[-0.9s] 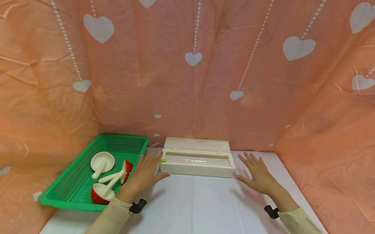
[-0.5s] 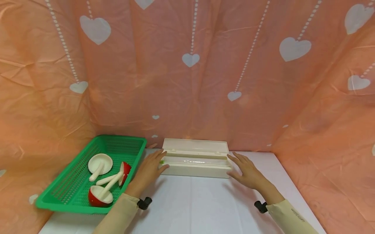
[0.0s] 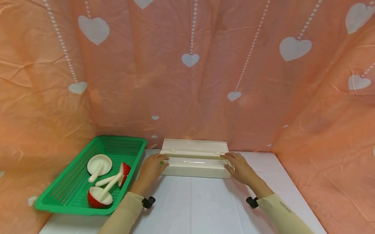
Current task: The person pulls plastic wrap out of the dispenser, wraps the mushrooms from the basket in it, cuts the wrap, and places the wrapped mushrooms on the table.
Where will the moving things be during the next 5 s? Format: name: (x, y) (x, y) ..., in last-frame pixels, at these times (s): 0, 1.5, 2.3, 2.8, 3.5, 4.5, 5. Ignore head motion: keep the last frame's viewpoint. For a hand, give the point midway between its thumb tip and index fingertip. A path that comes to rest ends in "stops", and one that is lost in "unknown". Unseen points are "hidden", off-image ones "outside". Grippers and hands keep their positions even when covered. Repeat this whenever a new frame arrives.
clear plastic wrap sheet: (195, 163) (195, 160) (196, 156) (196, 152) (197, 146) (199, 138) (200, 135)
left hand: (166, 163) (167, 155) (166, 148) (166, 141) (165, 130) (165, 114) (164, 111)
right hand: (221, 161) (222, 158) (224, 151) (226, 145) (230, 136) (237, 121) (238, 118)

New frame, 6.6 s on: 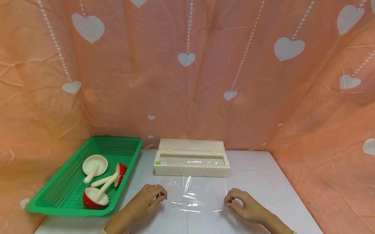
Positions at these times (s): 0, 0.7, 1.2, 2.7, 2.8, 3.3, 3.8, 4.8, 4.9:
clear plastic wrap sheet: (193, 189) (192, 198) (192, 199) stops
left hand: (163, 199) (158, 224) (157, 226) (148, 221) (146, 221) (148, 211) (134, 183) (109, 183) (109, 184)
right hand: (224, 207) (224, 227) (222, 228) (221, 223) stops

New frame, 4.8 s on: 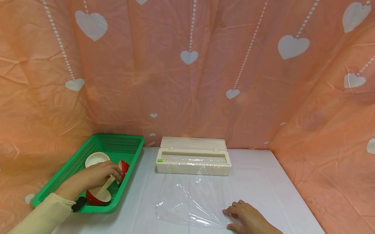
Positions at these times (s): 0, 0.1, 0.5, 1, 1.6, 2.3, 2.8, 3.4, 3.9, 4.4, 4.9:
red-capped toy mushroom with white stem: (101, 192) (101, 192) (102, 191) (102, 190) (101, 189) (100, 189) (107, 176) (148, 159) (184, 179) (202, 186) (204, 192)
left hand: (112, 180) (111, 181) (108, 181) (109, 179) (108, 178) (99, 179) (99, 168) (132, 159) (170, 178) (187, 188) (190, 196)

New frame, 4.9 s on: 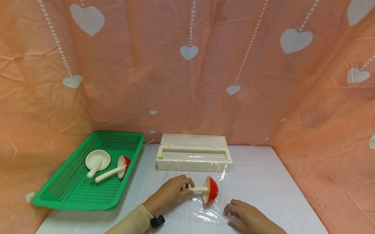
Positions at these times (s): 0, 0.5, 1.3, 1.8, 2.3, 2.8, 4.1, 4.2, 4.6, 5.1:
clear plastic wrap sheet: (193, 197) (194, 199) (194, 195) (192, 192) (189, 189) (190, 183) (194, 179) (194, 179) (194, 178) (194, 172)
red-capped toy mushroom with white stem: (205, 189) (205, 192) (204, 190) (204, 186) (202, 184) (203, 183) (203, 178) (203, 178) (201, 178) (200, 172)
left hand: (191, 193) (191, 196) (190, 194) (190, 192) (164, 209) (167, 178) (185, 184) (184, 182) (182, 182) (181, 174)
right hand: (223, 221) (223, 221) (219, 198) (212, 181) (210, 178) (211, 178) (212, 172) (212, 172) (210, 172) (205, 175)

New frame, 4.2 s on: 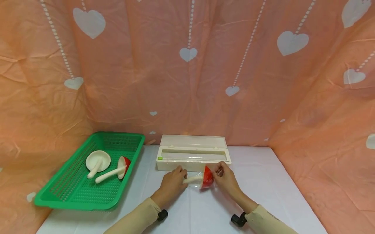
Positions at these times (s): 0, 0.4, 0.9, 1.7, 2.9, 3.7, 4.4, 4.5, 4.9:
clear plastic wrap sheet: (194, 179) (194, 178) (193, 172) (196, 163) (197, 149) (197, 142) (198, 137) stops
red-capped toy mushroom with white stem: (203, 178) (201, 178) (199, 172) (204, 164) (206, 148) (206, 139) (207, 133) stops
left hand: (184, 182) (182, 182) (181, 174) (185, 166) (184, 148) (184, 139) (185, 132) (185, 132) (185, 128)
right hand: (212, 172) (209, 172) (205, 175) (207, 166) (209, 149) (210, 141) (212, 133) (212, 133) (213, 130)

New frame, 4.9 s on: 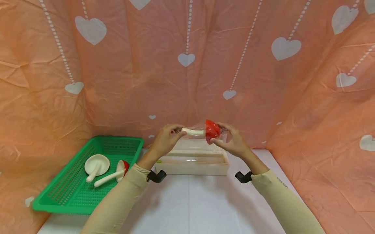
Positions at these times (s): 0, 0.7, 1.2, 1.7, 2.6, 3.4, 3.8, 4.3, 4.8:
clear plastic wrap sheet: (197, 138) (196, 143) (196, 164) (194, 174) (193, 176) (190, 178) (189, 179) (186, 180) (187, 180)
red-capped toy mushroom with white stem: (206, 133) (206, 140) (205, 165) (203, 176) (201, 176) (198, 178) (197, 179) stops
left hand: (184, 131) (184, 140) (184, 164) (183, 174) (181, 175) (179, 177) (179, 179) (159, 165) (160, 161)
right hand: (211, 133) (211, 142) (209, 165) (211, 178) (210, 170) (202, 178) stops

